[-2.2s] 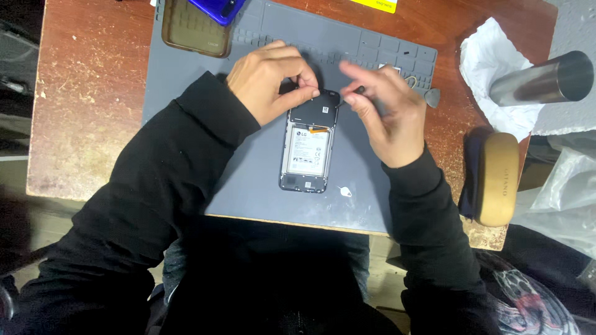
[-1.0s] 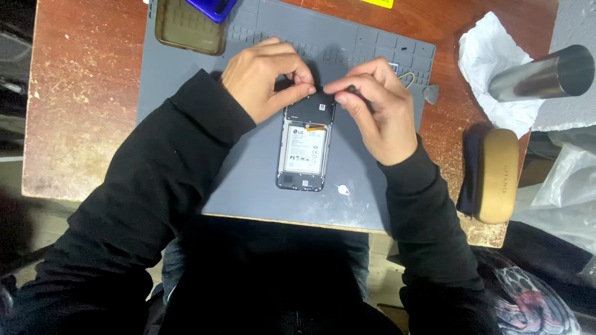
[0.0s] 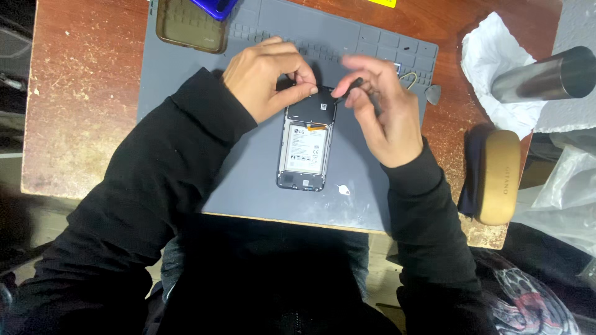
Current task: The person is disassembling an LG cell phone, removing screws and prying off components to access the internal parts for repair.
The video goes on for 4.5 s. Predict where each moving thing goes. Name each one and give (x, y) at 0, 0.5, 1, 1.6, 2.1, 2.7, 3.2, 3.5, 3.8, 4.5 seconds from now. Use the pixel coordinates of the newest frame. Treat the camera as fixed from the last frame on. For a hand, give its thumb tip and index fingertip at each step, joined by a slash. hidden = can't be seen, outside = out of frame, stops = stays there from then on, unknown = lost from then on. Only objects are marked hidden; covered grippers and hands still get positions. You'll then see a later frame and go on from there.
small black precision screwdriver: (350, 89) (350, 91) (348, 96) (351, 87) (346, 90) (356, 118) (352, 118) (353, 118) (351, 119) (346, 121)
right hand: (356, 87)/(346, 63) (346, 94)/(337, 80) (345, 94)/(337, 92) (357, 88)/(344, 66) (346, 94)/(343, 80) (358, 113)/(345, 115) (353, 115)/(340, 116) (355, 114)/(342, 114) (352, 116)/(340, 116) (337, 122)/(330, 113)

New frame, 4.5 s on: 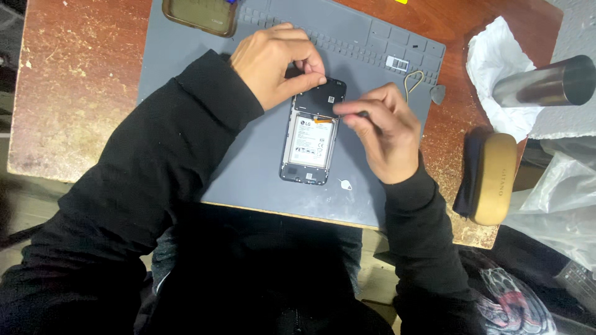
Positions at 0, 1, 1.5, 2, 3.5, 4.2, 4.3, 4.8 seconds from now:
small black precision screwdriver: (357, 114) (356, 107) (358, 109) (357, 116) (357, 106) (380, 97) (387, 101) (398, 106)
left hand: (324, 76)/(315, 78) (323, 77)/(314, 77) (323, 76)/(314, 78) (324, 77)/(315, 77) (324, 75)/(313, 79) (327, 81)/(318, 81) (334, 101)/(329, 94) (338, 122)/(332, 117)
right hand: (347, 115)/(341, 106) (357, 109)/(356, 88) (358, 109)/(352, 102) (347, 113)/(346, 107) (364, 102)/(355, 79) (386, 87)/(382, 91) (394, 93)/(390, 96) (405, 97)/(398, 99)

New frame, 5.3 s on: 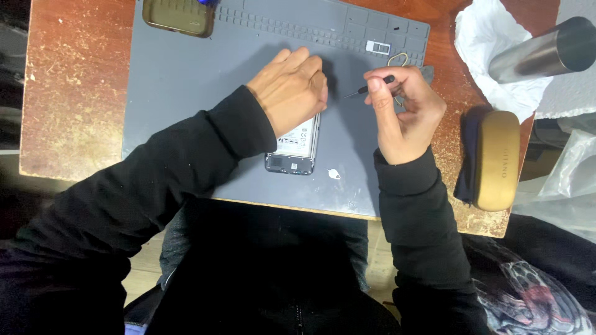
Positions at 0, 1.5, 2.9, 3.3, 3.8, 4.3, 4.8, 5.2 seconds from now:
small black precision screwdriver: (372, 87) (372, 86) (373, 85) (374, 85) (375, 85) (374, 86) (357, 86) (322, 33)
left hand: (323, 93)/(309, 96) (325, 81)/(320, 80) (319, 82)/(312, 78) (327, 66)/(313, 71) (322, 75)/(312, 74) (304, 61)/(292, 69) (255, 27)/(249, 34) (260, 30)/(254, 32)
right hand: (375, 77)/(371, 81) (377, 75)/(372, 77) (378, 75)/(371, 78) (379, 75)/(373, 77) (379, 77)/(373, 79) (379, 76)/(372, 80) (362, 76)/(356, 79) (326, 24)/(321, 27)

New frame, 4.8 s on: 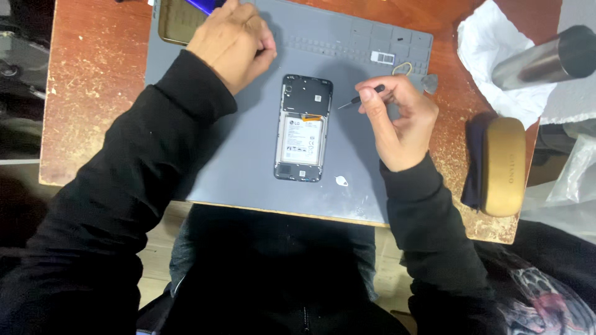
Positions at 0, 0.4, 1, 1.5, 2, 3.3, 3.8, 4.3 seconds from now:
small black precision screwdriver: (362, 97) (329, 48) (314, 67) (313, 69) (309, 71) stops
left hand: (262, 41)/(258, 47) (268, 44)/(262, 46) (288, 77)/(291, 70) (289, 79)/(291, 75) stops
right hand: (367, 87)/(362, 90) (332, 39)/(328, 42) (311, 61)/(312, 68) (309, 64)/(310, 67) (305, 70)/(299, 66) (305, 69)/(297, 67) (293, 76)/(289, 69) (295, 74)/(295, 69)

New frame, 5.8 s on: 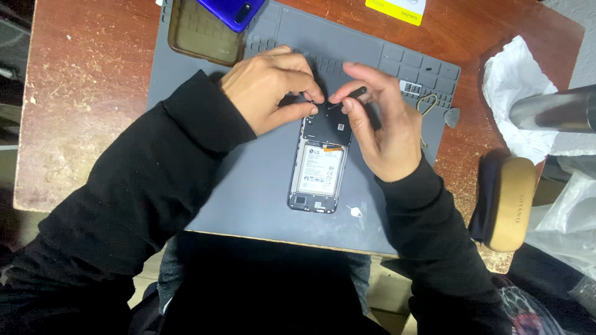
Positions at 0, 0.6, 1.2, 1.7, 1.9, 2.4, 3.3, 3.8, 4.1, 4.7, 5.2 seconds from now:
small black precision screwdriver: (348, 98) (349, 99) (348, 100) (345, 105) (348, 103) (343, 106) (371, 99) (374, 100) (362, 103) (355, 103) (351, 101)
left hand: (314, 107)/(319, 101) (315, 107)/(318, 100) (315, 107)/(318, 101) (315, 108)/(315, 100) (315, 107)/(316, 102) (315, 112)/(309, 99) (331, 105)/(324, 106) (328, 100)/(319, 99) (327, 107)/(321, 97) (326, 117)/(322, 102) (326, 117)/(320, 99)
right hand: (349, 99)/(349, 71) (356, 99)/(339, 90) (351, 99)/(338, 89) (337, 105)/(328, 85) (343, 102)/(337, 73) (340, 104)/(327, 97) (373, 93)/(356, 81) (373, 96)/(357, 83) (363, 98)/(347, 86) (355, 99)/(341, 87) (345, 102)/(343, 82)

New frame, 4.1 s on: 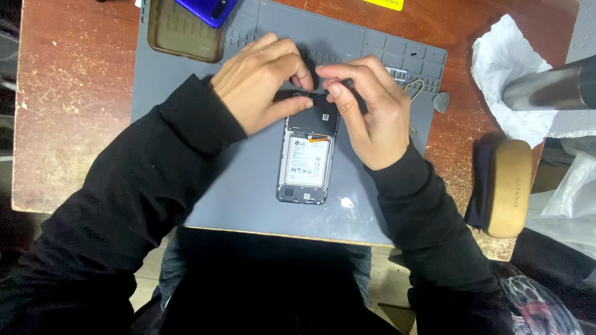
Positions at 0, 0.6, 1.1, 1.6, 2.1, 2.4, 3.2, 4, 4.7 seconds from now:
small black precision screwdriver: (337, 88) (331, 89) (326, 88) (328, 86) (327, 89) (324, 87) (319, 84) (308, 80) (308, 81)
left hand: (310, 97)/(302, 87) (309, 107)/(303, 91) (309, 107)/(301, 89) (310, 107)/(303, 91) (306, 107)/(298, 89) (295, 109)/(291, 84) (292, 115)/(287, 90) stops
right hand: (336, 83)/(322, 72) (329, 85)/(316, 74) (322, 89)/(317, 68) (330, 84)/(319, 72) (330, 87)/(314, 73) (327, 86)/(312, 67) (320, 83)/(313, 78) (307, 77)/(302, 79) (306, 79)/(302, 80)

